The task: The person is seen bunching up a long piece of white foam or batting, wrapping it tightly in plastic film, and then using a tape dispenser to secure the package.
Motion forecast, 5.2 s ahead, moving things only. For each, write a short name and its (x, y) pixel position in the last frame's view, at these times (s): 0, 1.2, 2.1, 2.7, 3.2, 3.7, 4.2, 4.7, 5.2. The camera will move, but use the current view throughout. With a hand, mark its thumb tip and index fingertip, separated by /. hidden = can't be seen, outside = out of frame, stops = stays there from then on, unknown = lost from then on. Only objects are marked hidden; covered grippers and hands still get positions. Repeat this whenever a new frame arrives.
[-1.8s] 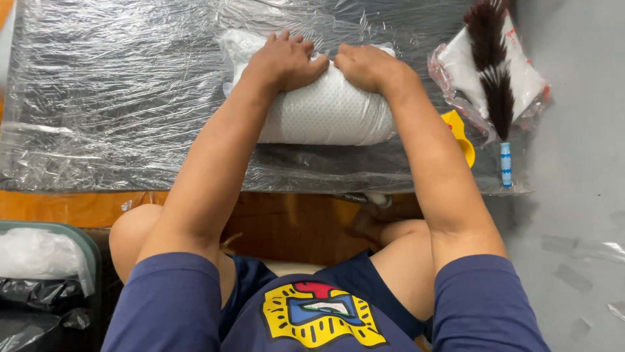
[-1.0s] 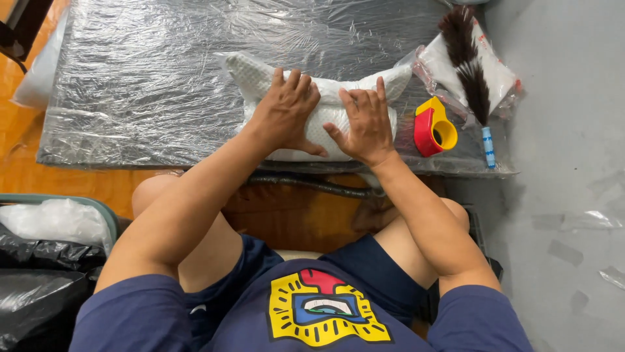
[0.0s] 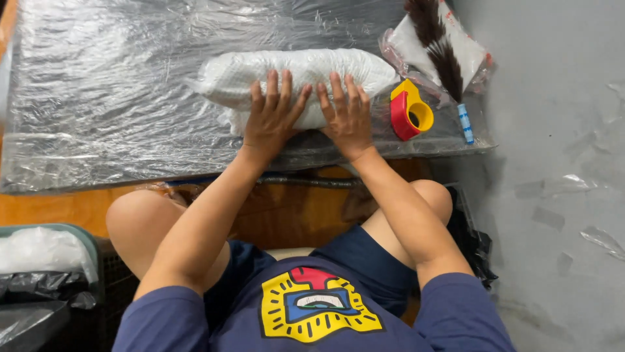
white roll of padding in clear plastic: (298, 86) (308, 98) (305, 95) (296, 96) (297, 97) (300, 97) (305, 89) (317, 99) (321, 118)
red and yellow tape dispenser: (410, 110) (416, 113) (402, 56) (326, 74) (325, 80) (315, 91) (308, 132) (324, 187) (323, 192)
left hand: (310, 115)/(309, 84) (300, 122)/(321, 108) (296, 122)/(319, 106) (298, 123)/(319, 104) (298, 125)/(306, 101) (297, 120)/(302, 96) (296, 107)/(299, 83) (312, 132)/(309, 81) (305, 131)/(313, 112)
right hand: (317, 104)/(319, 82) (398, 130)/(412, 126) (445, 27)/(433, 37) (345, 45)/(335, 57) (344, 54)/(332, 60) (325, 81)/(317, 85) (320, 141)/(315, 140) (336, 203)/(331, 197) (333, 208)/(326, 202)

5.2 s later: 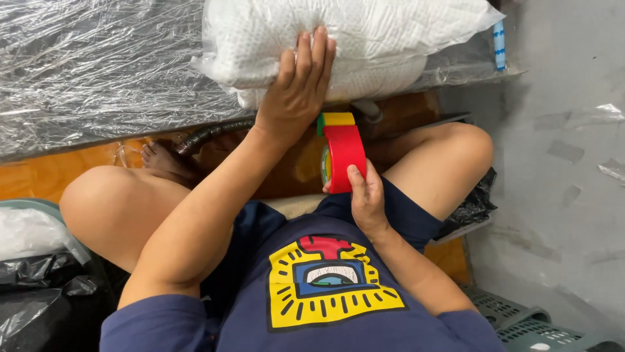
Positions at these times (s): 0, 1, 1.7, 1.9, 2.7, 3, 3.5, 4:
white roll of padding in clear plastic: (337, 47) (331, 56) (333, 42) (329, 44) (328, 38) (325, 39) (326, 36) (323, 41)
red and yellow tape dispenser: (342, 153) (345, 148) (449, 111) (463, 66) (448, 42) stops
left hand: (313, 67)/(326, 38) (330, 89)/(325, 60) (330, 94)/(325, 40) (325, 99)/(326, 41) (333, 96)/(319, 19) (332, 97)/(316, 22) (324, 96)/(316, 21) (305, 82)/(231, 27)
right hand: (353, 169)/(341, 159) (357, 150)/(343, 147) (456, 127)/(450, 123) (452, 84)/(464, 80) (408, 100)/(399, 105) (409, 95)/(420, 98) (313, 2)/outside (360, 39)/outside

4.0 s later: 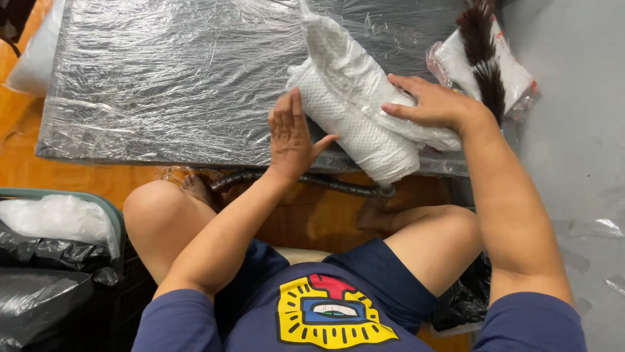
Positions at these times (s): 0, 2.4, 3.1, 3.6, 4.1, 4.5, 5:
white roll of padding in clear plastic: (359, 110) hidden hidden (357, 129) (325, 103) stops
black plastic bag: hidden (435, 250) (459, 258) (503, 278) (443, 52) (335, 36) (329, 9)
right hand: (387, 111)/(393, 77) (432, 288)/(442, 288) (430, 286)/(429, 285) (546, 291)/(549, 283) (368, 125)/(359, 110) (320, 132)/(307, 121) (354, 89)/(377, 44)

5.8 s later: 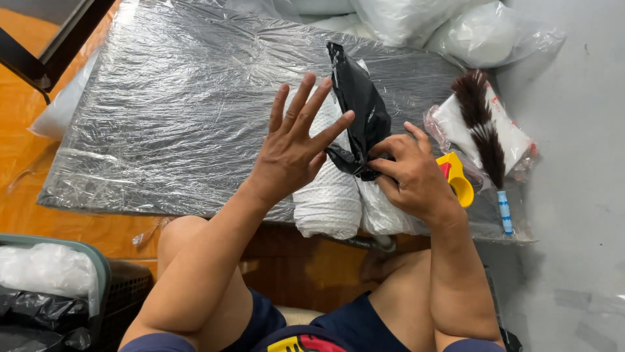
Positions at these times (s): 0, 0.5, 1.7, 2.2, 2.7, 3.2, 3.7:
white roll of padding in clear plastic: (340, 181) (340, 181) (340, 181) (340, 181) (340, 181) (307, 171) (326, 194)
black plastic bag: (359, 112) (346, 123) (371, 70) (439, 138) (333, 94) (249, 76) (221, 87)
left hand: (326, 134)/(350, 113) (326, 137)/(337, 130) (333, 144)/(331, 131) (362, 210)/(384, 196) (293, 107)/(298, 91) (231, 71)/(231, 62) (214, 69)/(214, 65)
right hand: (380, 170)/(368, 167) (374, 166)/(363, 172) (400, 136)/(398, 99) (382, 141)/(386, 112) (358, 149)/(378, 125) (352, 171)/(373, 139) (381, 192)/(389, 167)

